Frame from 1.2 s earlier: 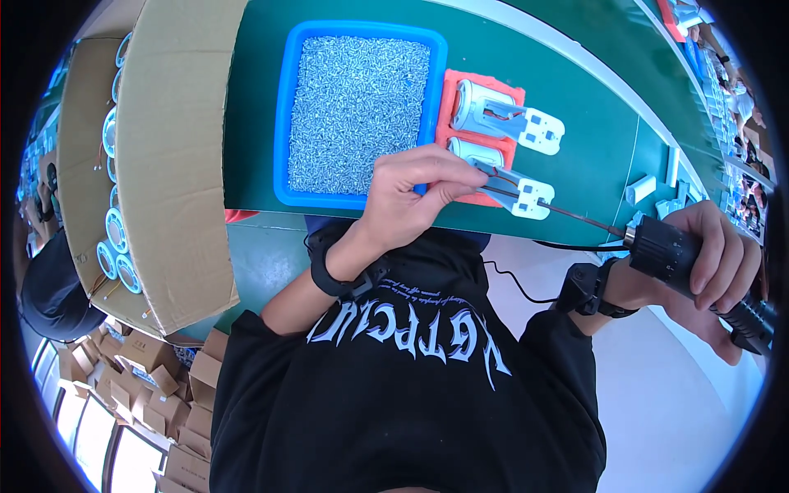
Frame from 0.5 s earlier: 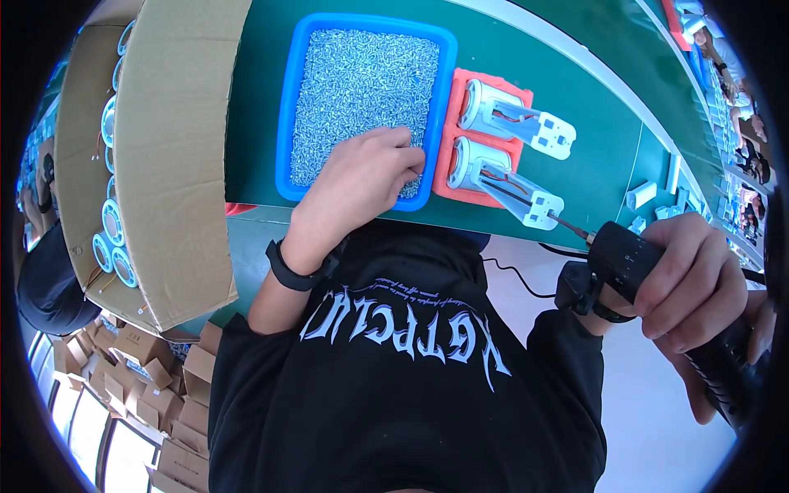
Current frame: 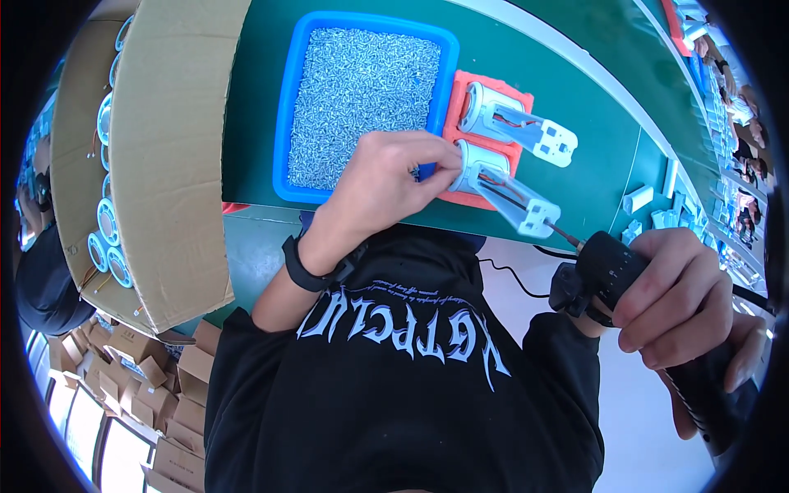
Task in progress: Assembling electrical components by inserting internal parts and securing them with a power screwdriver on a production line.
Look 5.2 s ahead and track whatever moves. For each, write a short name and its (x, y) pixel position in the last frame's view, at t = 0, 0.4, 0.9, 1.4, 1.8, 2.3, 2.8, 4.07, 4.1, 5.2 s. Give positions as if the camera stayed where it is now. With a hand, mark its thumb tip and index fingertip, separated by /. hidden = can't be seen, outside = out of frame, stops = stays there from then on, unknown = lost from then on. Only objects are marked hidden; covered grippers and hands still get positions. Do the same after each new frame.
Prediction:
black electric screwdriver: (653, 308) (658, 302) (733, 328) (736, 316) (731, 278) (728, 238) (709, 234) (727, 212) (728, 209) (708, 237)
left hand: (453, 169)/(453, 162) (466, 177)/(479, 173) (467, 141)/(478, 135) (501, 131)/(515, 124) (512, 133)/(524, 126) (509, 130)/(529, 125) (410, 151)/(413, 136) (496, 121)/(505, 104) (496, 120)/(505, 104) (415, 138)/(424, 127)
right hand: (673, 389)/(721, 388) (673, 416)/(724, 366) unknown

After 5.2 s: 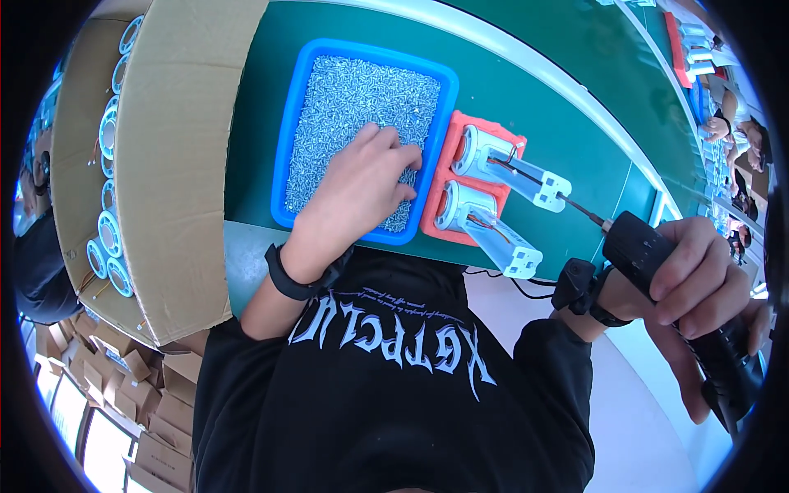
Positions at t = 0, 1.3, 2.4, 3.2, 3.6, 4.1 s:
black electric screwdriver: (676, 290) (673, 244) (694, 276) (669, 279) (662, 282) (715, 321)
left hand: (406, 171)/(415, 161) (476, 152)/(478, 151) (488, 159)/(489, 157) (485, 182)/(507, 149) (482, 182)/(504, 149) (478, 182)/(497, 150)
right hand: (671, 427)/(736, 354) (685, 405)/(747, 298) (709, 399)/(748, 329) (679, 422)/(737, 338) (677, 409)/(738, 340) unknown

